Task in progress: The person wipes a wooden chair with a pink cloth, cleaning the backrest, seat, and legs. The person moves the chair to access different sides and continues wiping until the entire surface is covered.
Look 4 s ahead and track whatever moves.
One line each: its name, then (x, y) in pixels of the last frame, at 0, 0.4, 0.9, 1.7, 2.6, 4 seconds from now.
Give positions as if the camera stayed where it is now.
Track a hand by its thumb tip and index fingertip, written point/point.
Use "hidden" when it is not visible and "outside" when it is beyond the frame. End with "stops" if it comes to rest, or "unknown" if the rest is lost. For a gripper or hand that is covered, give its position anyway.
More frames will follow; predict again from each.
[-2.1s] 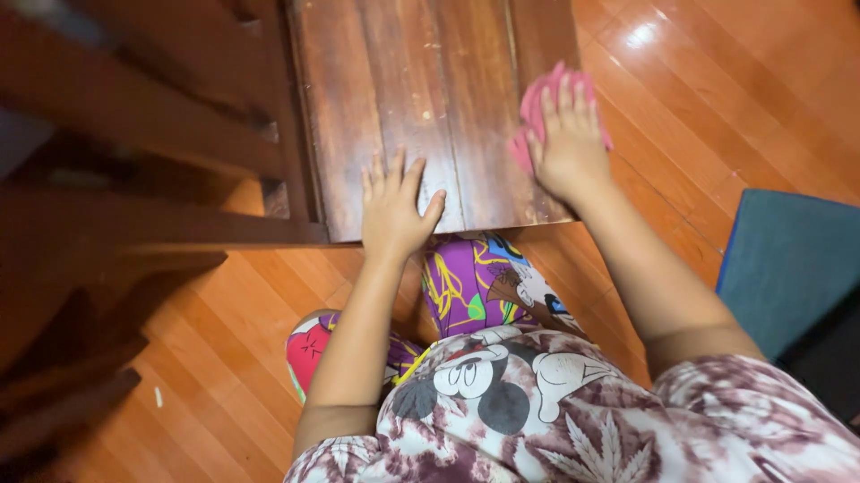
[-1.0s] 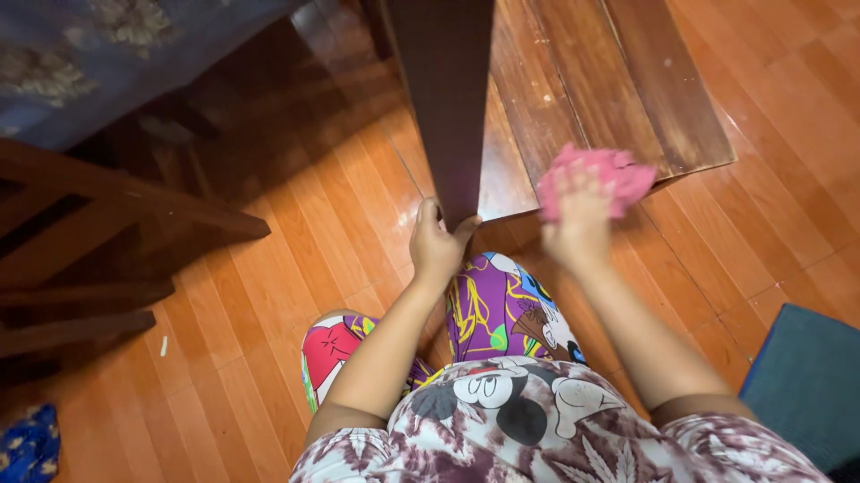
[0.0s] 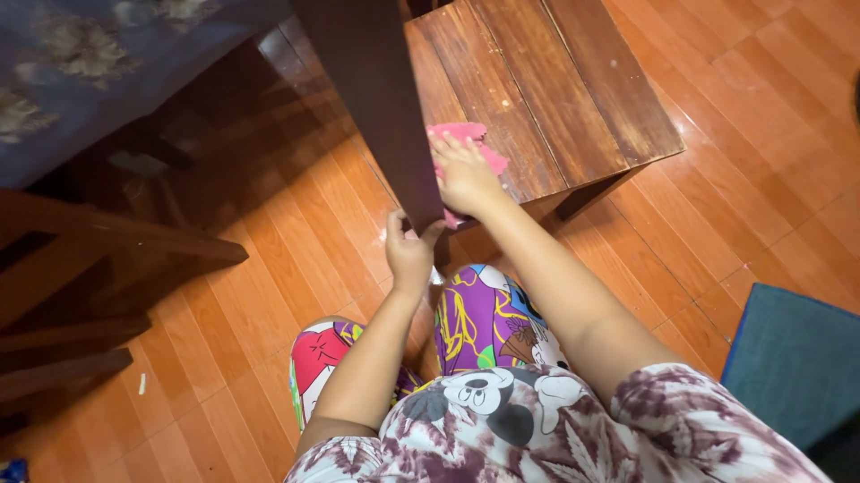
pink cloth: (466, 150) (610, 183) (586, 217) (648, 224) (506, 113) hidden
wooden chair with slatted back: (437, 114) (414, 125) (454, 124) (451, 115) (401, 104) hidden
left hand: (442, 222)/(419, 214) (401, 232)/(378, 219) (496, 235)/(485, 212) (525, 229)/(517, 186) (527, 259)/(512, 193) unknown
right hand: (435, 179)/(426, 150) (590, 207)/(593, 195) (589, 208)/(603, 193) (631, 228)/(649, 212) (484, 151)/(463, 128) unknown

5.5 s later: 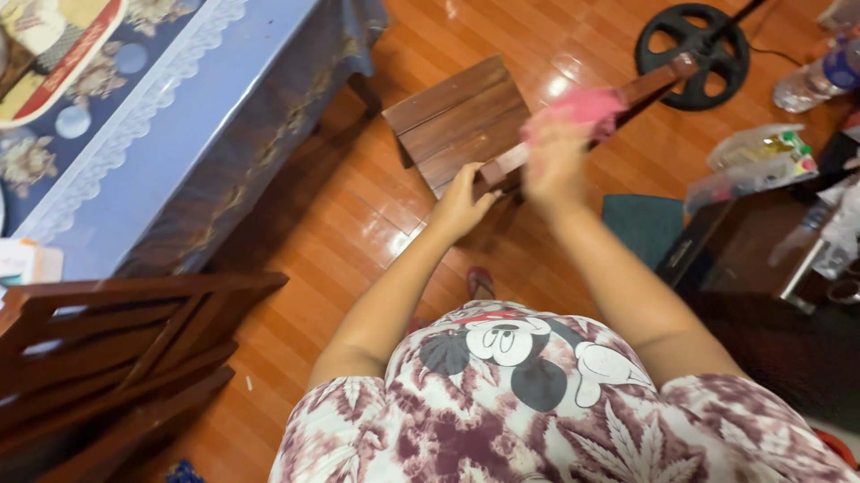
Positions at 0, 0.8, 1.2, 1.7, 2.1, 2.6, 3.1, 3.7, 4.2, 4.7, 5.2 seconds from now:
pink cloth: (580, 114) (529, 169) (501, 168) (505, 148) (469, 216) (453, 185) (457, 202) (449, 207) (421, 223) (451, 186) (446, 191)
wooden chair with slatted back: (504, 127) (529, 126) (516, 126) (497, 128) (493, 148) (493, 148) (502, 163) (503, 164) (489, 155) stops
left hand: (494, 196)/(482, 165) (494, 196)/(484, 165) (478, 189)/(482, 185) (473, 195)/(469, 171) (442, 228)/(458, 216) (464, 195)/(476, 199) (455, 204)/(471, 203) (452, 208)/(464, 204) (421, 228)/(426, 218) (470, 190)/(466, 185) (451, 199)/(459, 207)
right hand: (531, 152)/(541, 122) (513, 186)/(507, 170) (464, 173)/(469, 172) (467, 172)/(459, 154) (474, 241)/(465, 219) (499, 200)/(497, 187) (486, 218)/(475, 200) (481, 231)/(466, 205) (450, 218)/(437, 204) (491, 204)/(477, 201) (473, 210)/(463, 206)

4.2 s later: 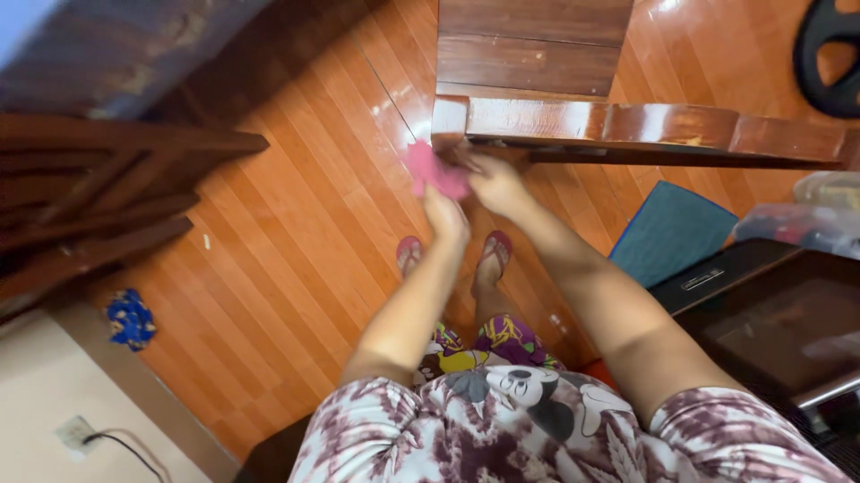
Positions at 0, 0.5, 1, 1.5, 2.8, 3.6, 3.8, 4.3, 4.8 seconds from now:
pink cloth: (434, 169) (494, 135) (484, 136) (476, 178) (456, 156) (559, 191) (587, 155) (629, 102) (637, 135)
wooden chair with slatted back: (564, 107) (569, 100) (569, 100) (569, 100) (551, 115) (576, 103) (583, 111) (559, 117) (558, 119)
left hand: (431, 177)/(442, 164) (516, 153)/(514, 140) (485, 151)/(491, 164) (456, 184)/(458, 173) (448, 163)/(435, 133) (500, 170)/(479, 149) (493, 157)/(478, 130) (486, 152)/(489, 123) (489, 158)/(491, 127)
right hand: (474, 178)/(464, 151) (535, 189)/(519, 175) (508, 182)/(497, 169) (481, 178)/(489, 168) (451, 160)/(455, 152) (557, 202)/(571, 183) (564, 169)/(584, 168) (559, 126)/(581, 117) (559, 145)/(600, 128)

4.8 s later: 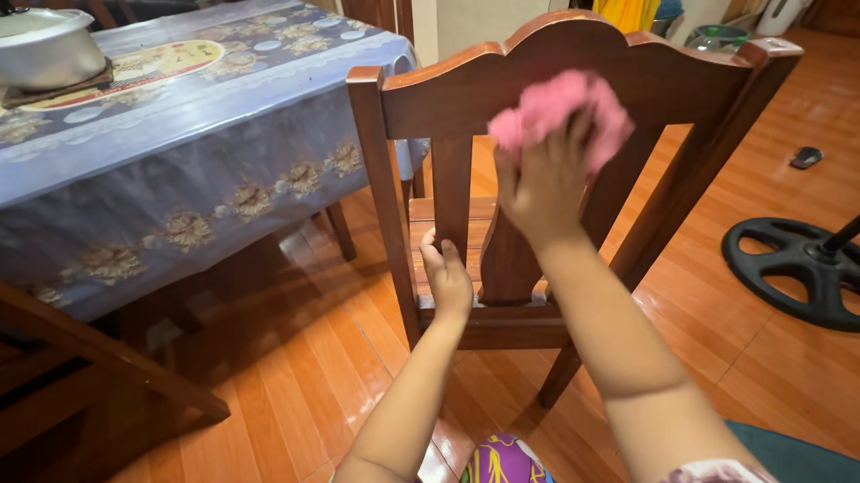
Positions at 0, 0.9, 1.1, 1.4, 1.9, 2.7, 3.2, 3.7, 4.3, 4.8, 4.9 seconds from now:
pink cloth: (562, 111) (638, 97) (478, 105) (452, 245) (458, 275) (555, 267) (572, 292) (648, 253) (590, 329) (568, 321) (588, 333)
wooden chair with slatted back: (517, 228) (513, 225) (508, 228) (515, 228) (515, 230) (513, 229) (509, 226) (508, 236) stops
left hand: (446, 239)/(446, 224) (498, 210)/(467, 132) (415, 226)/(411, 179) (379, 234)/(419, 201) (412, 263)/(423, 224) (552, 321)/(529, 269) (574, 323)/(564, 272) (583, 301)/(567, 258) (534, 314)/(534, 298) (552, 320)/(547, 302) (561, 324)/(558, 302)
right hand: (500, 162)/(526, 121) (559, 117)/(577, 91) (435, 164)/(456, 116) (430, 265)/(428, 224) (452, 310)/(438, 282) (540, 282)/(567, 247) (540, 309)/(544, 285) (653, 277)/(645, 249) (596, 339)/(608, 328) (568, 333)/(572, 308) (589, 335)/(605, 313)

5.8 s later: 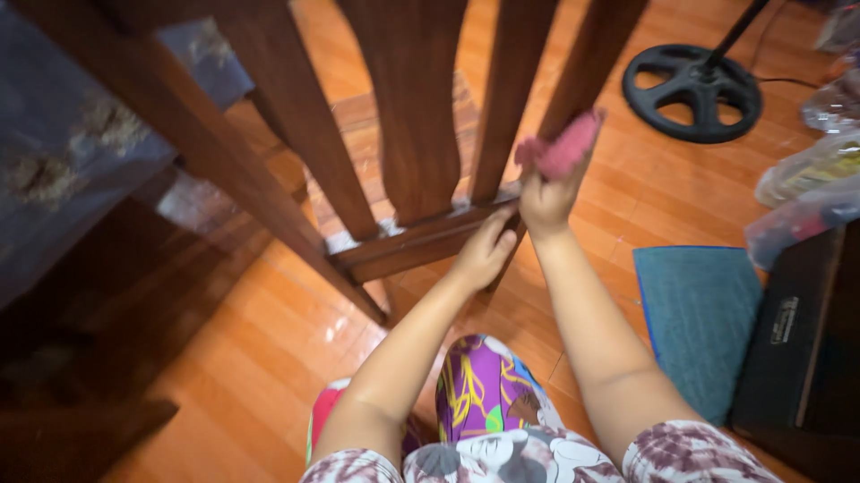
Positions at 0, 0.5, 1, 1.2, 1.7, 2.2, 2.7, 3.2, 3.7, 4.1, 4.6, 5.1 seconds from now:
pink cloth: (560, 148) (454, 270) (438, 251) (414, 259) (394, 263) (422, 307) (407, 334) (412, 340) (427, 322) (475, 269) (376, 270) (340, 287)
wooden chair with slatted back: (419, 154) (438, 169) (430, 173) (428, 176) (429, 182) (430, 179) (430, 179) (430, 179) (430, 179) (430, 179) (433, 179) (437, 182)
left hand: (511, 233)/(510, 204) (392, 273)/(395, 271) (375, 276)/(376, 274) (377, 275)/(377, 274) (363, 291)/(362, 286) (400, 294)/(403, 291) (329, 305)/(385, 297) (368, 346)/(361, 328) (372, 311)/(373, 314) (372, 293)/(375, 290) (327, 286)/(335, 268) (316, 297)/(347, 279)
right hand: (539, 161)/(569, 133) (466, 266)/(461, 254) (384, 269)/(383, 263) (391, 274)/(389, 254) (375, 289)/(363, 275) (436, 294)/(431, 274) (449, 277)/(430, 278) (450, 294)/(450, 265) (460, 281)/(454, 278) (483, 264)/(489, 259) (364, 289)/(366, 276) (341, 305)/(322, 299)

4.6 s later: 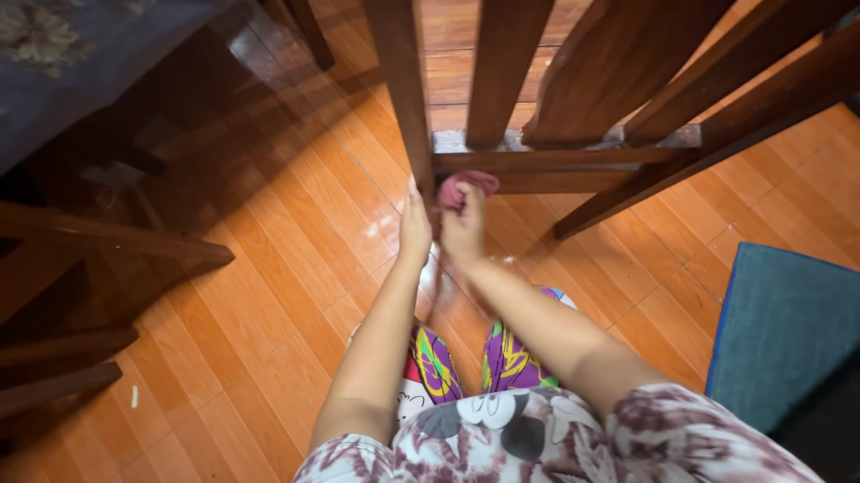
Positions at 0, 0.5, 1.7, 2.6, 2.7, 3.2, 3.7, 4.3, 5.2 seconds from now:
pink cloth: (465, 186) (424, 195) (494, 269) (473, 165) (509, 138) (497, 150) (508, 182) (559, 151) (552, 150)
wooden chair with slatted back: (574, 94) (572, 99) (429, 103) (333, 124) (332, 126) (338, 134) (349, 135) (361, 135) (362, 137)
left hand: (408, 189)/(417, 170) (389, 196)/(425, 186) (377, 174)/(358, 152) (427, 222)/(377, 176) (431, 221)/(386, 179) (443, 195)/(417, 165) (508, 185)/(491, 143) (574, 159)/(550, 107) (553, 141)/(551, 101)
right hand: (445, 203)/(452, 190) (419, 215)/(402, 203) (501, 272)/(506, 238) (435, 199)/(428, 187) (473, 161)/(475, 150) (475, 186)/(462, 173) (478, 189)/(459, 166) (551, 144)/(550, 140) (546, 143)/(538, 137)

